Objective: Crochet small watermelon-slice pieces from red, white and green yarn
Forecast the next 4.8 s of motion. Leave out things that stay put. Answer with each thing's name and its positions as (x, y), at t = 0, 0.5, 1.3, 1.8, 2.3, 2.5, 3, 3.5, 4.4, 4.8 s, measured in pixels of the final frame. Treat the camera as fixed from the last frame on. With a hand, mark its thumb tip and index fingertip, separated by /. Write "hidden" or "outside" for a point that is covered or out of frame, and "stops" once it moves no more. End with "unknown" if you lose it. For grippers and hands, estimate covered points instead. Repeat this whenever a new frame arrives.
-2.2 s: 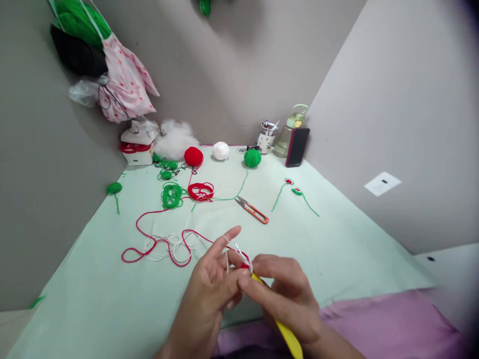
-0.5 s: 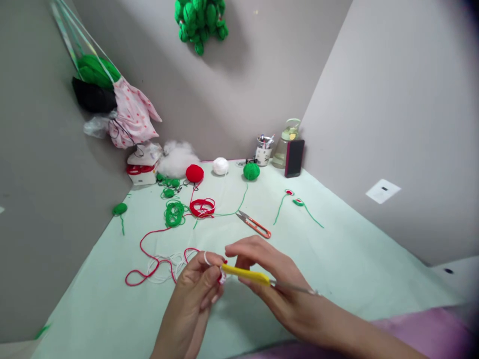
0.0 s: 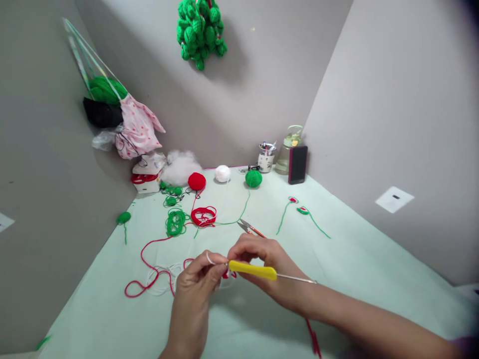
yellow-handled crochet hook: (256, 270) (230, 282) (216, 327) (230, 339) (225, 351) (217, 342) (192, 307) (184, 314) (193, 311) (189, 312)
small red and white crochet piece: (229, 272) (233, 270) (232, 293) (235, 311) (234, 321) (227, 308) (203, 278) (193, 279) (201, 279) (198, 280)
orange thread snips: (252, 229) (252, 229) (252, 229) (252, 229) (252, 229) (252, 229) (250, 226) (224, 290) (219, 285) (217, 285)
left hand: (226, 257)/(224, 266) (226, 257)/(225, 267) (230, 273)/(220, 292) (232, 287)/(221, 307) (232, 306)/(222, 326) (221, 294)/(209, 313) (212, 267)/(198, 275) (203, 265)/(185, 276) stops
right hand: (225, 268)/(230, 272) (232, 272)/(233, 273) (241, 288)/(235, 290) (249, 292)/(244, 307) (243, 313)/(233, 320) (246, 294)/(235, 306) (260, 230)/(254, 236) (240, 298)/(230, 308) (245, 277)/(234, 314) (243, 278)/(235, 311)

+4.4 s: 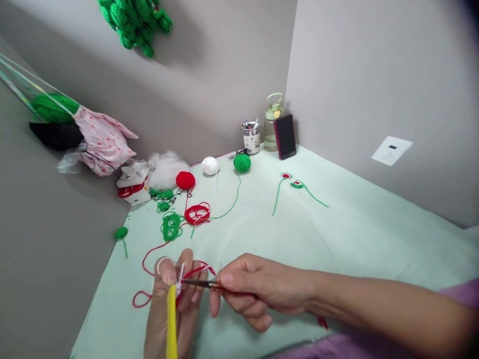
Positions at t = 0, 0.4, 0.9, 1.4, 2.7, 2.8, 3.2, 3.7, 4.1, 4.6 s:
yellow-handled crochet hook: (171, 324) (172, 323) (163, 327) (171, 325) (190, 326) (197, 326) (191, 301) (250, 271) (252, 286) (253, 274)
small red and white crochet piece: (179, 288) (180, 288) (175, 292) (179, 291) (199, 289) (205, 292) (198, 274) (221, 279) (216, 283) (217, 283)
orange thread snips: (210, 284) (209, 283) (209, 280) (209, 287) (240, 214) stops
left hand: (180, 271)/(171, 289) (183, 269)/(172, 286) (174, 266)/(167, 289) (180, 272)/(169, 288) (202, 279)/(190, 288) (208, 276)/(196, 288) (195, 258)/(191, 274) (214, 270)/(213, 255) (214, 274)/(203, 241) (216, 280)/(204, 244)
right hand: (218, 279)/(218, 315) (217, 280)/(221, 311) (220, 275)/(220, 306) (219, 281)/(222, 311) (216, 300)/(210, 280) (214, 289)/(210, 286) (236, 228)/(243, 237) (229, 275)/(214, 272) (221, 279)/(199, 276) (215, 283)/(210, 283)

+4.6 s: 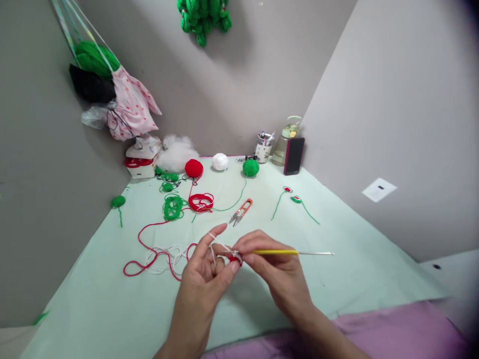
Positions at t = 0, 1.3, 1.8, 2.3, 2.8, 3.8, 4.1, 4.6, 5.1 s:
yellow-handled crochet hook: (278, 252) (285, 236) (288, 240) (285, 256) (284, 240) (287, 289) (290, 246) (288, 242) (300, 326)
left hand: (238, 254)/(223, 225) (239, 253)/(229, 233) (239, 258)/(230, 234) (242, 259)/(228, 231) (240, 255)/(231, 233) (241, 256)/(228, 233) (237, 249)/(235, 236) (238, 251)/(235, 236) (239, 253)/(229, 231)
right hand: (243, 254)/(236, 255) (270, 239)/(257, 253) (267, 247)/(255, 254) (252, 255)/(244, 256) (267, 246)/(256, 255) (245, 273)/(233, 264) (262, 252)/(249, 256) (265, 245)/(254, 253) (259, 287)/(242, 278)

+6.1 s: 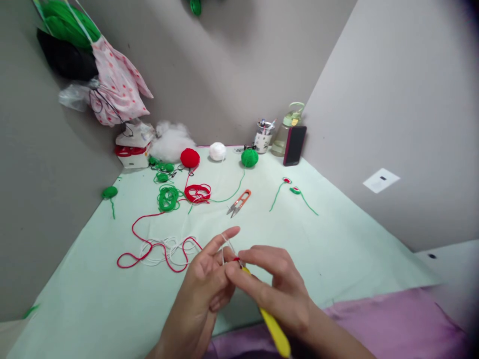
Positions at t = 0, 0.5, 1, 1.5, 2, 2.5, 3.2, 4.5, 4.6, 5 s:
yellow-handled crochet hook: (271, 324) (271, 311) (289, 257) (286, 254) (278, 236) (296, 247) hidden (294, 296) (266, 321) (291, 268)
right hand: (242, 274)/(229, 271) (246, 270)/(232, 259) (253, 254)/(240, 252) (253, 253)/(241, 254) (260, 239)/(249, 244) (267, 251)/(252, 256) unknown

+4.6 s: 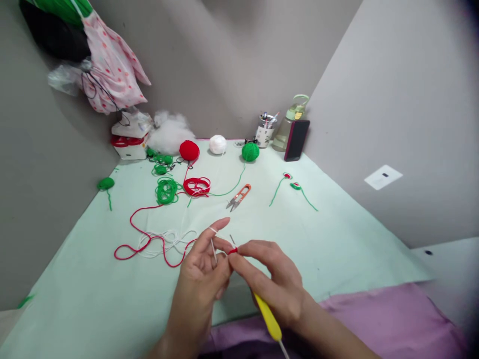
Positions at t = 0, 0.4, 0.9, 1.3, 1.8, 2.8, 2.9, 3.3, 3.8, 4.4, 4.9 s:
yellow-handled crochet hook: (266, 314) (294, 263) (287, 253) (298, 242) (300, 247) (304, 258) (300, 257) (293, 251) (300, 246) (299, 246) (306, 268)
left hand: (237, 245)/(227, 221) (241, 245)/(234, 225) (240, 245)/(234, 228) (237, 245)/(232, 228) (236, 243)/(236, 225) (240, 243)/(217, 209) (242, 246)/(225, 216) (240, 245)/(239, 236) (232, 240)/(229, 247) (233, 240)/(231, 249) (235, 246)/(232, 253)
right hand: (247, 270)/(229, 264) (252, 252)/(237, 254) (254, 246)/(241, 250) (266, 245)/(251, 251) unknown

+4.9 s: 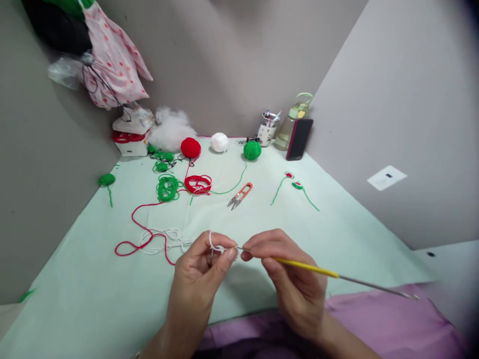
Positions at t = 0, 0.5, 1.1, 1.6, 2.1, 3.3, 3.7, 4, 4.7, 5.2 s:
yellow-handled crochet hook: (311, 268) (308, 260) (280, 231) (277, 220) (309, 304) (286, 234) (305, 252) (288, 313) (299, 240) (302, 244)
left hand: (237, 244)/(233, 251) (242, 243)/(226, 215) (235, 237)/(221, 212) (236, 237)/(228, 216) (237, 243)/(217, 212) (240, 241)/(233, 220) (237, 244)/(228, 220) (233, 238)/(218, 212) (236, 242)/(230, 222) (234, 241)/(232, 224)
right hand: (263, 255)/(246, 257) (264, 251)/(248, 251) (258, 233)/(247, 237) (264, 223)/(255, 234) (256, 267)/(239, 262) (257, 237)/(246, 242) (267, 247)/(249, 251) (247, 274)/(229, 267) (269, 245)/(255, 250) (262, 244)/(249, 243)

